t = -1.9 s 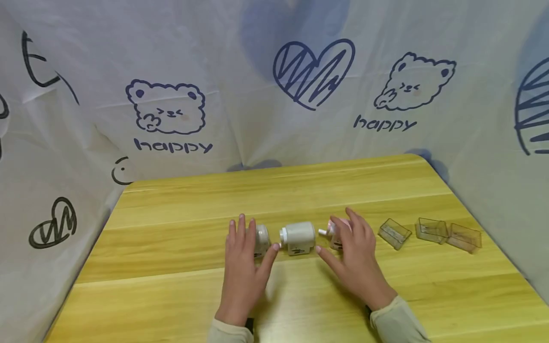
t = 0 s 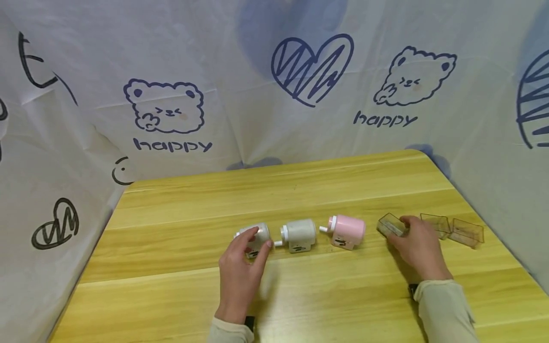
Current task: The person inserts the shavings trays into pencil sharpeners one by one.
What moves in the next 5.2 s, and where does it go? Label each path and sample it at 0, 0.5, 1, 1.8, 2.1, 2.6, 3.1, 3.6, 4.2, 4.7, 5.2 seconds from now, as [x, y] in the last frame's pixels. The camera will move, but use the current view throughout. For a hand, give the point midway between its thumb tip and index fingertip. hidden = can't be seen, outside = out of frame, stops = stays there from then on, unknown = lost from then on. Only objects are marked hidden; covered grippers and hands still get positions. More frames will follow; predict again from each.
light grey pencil sharpener: [254, 238] [254, 238] [254, 238] [254, 238] [258, 239] [262, 248] [269, 258] stops
clear grey shavings tray: [393, 228] [381, 211] [352, 224] [312, 260] [314, 262] [316, 259] [318, 259] [318, 259] [318, 260] [315, 262] [308, 262]
left hand: [264, 233] [258, 231] [255, 231] [256, 232] [253, 234] [259, 242] [266, 250] [270, 254] stops
right hand: [386, 224] [374, 210] [348, 222] [310, 254] [312, 256] [314, 254] [315, 254] [316, 254] [316, 254] [313, 256] [306, 255]

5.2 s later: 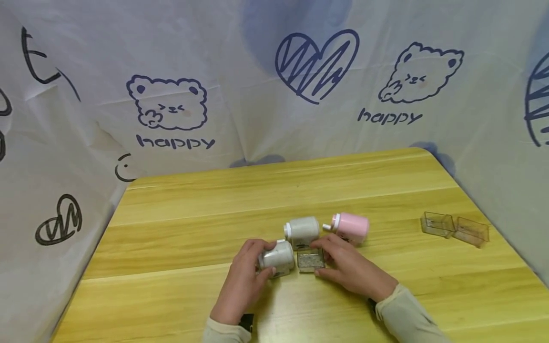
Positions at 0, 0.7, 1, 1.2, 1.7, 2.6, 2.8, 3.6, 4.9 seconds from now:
clear grey shavings tray: [311, 260] [308, 263] [308, 264] [308, 263] [305, 265] stops

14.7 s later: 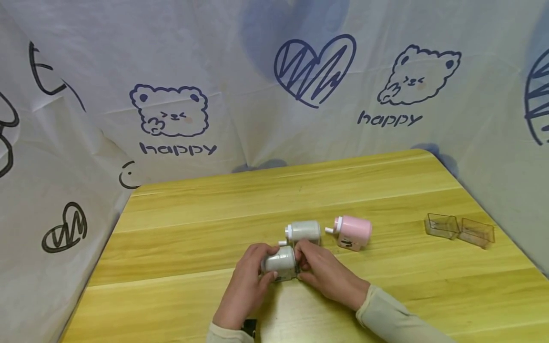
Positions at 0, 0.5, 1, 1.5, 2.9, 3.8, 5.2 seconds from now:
light grey pencil sharpener: [278, 263] [278, 262] [278, 262] [278, 263] [278, 262] [277, 262] [258, 247]
left hand: [276, 258] [275, 258] [275, 258] [275, 257] [275, 257] [274, 256] [269, 234]
right hand: [296, 263] [295, 262] [294, 262] [294, 262] [291, 260] [291, 261] [368, 230]

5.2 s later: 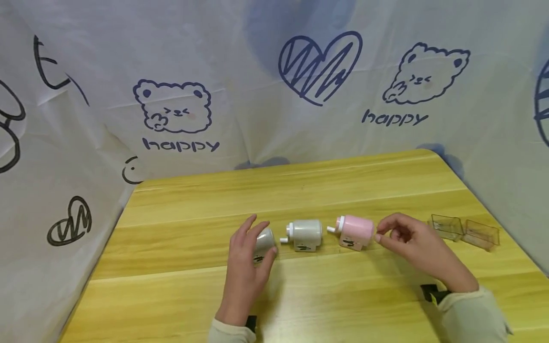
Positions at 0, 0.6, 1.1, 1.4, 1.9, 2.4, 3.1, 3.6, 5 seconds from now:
clear grey shavings tray: [446, 227] [446, 227] [446, 227] [446, 227] [444, 227] [434, 228] [409, 211] [385, 223] [331, 277]
left hand: [270, 233] [286, 241] [287, 244] [288, 245] [290, 247] [291, 249] [293, 251] [293, 248] [302, 226]
right hand: [371, 231] [433, 212] [441, 224] [442, 223] [441, 224] [425, 223] [404, 211] [382, 222] [332, 270]

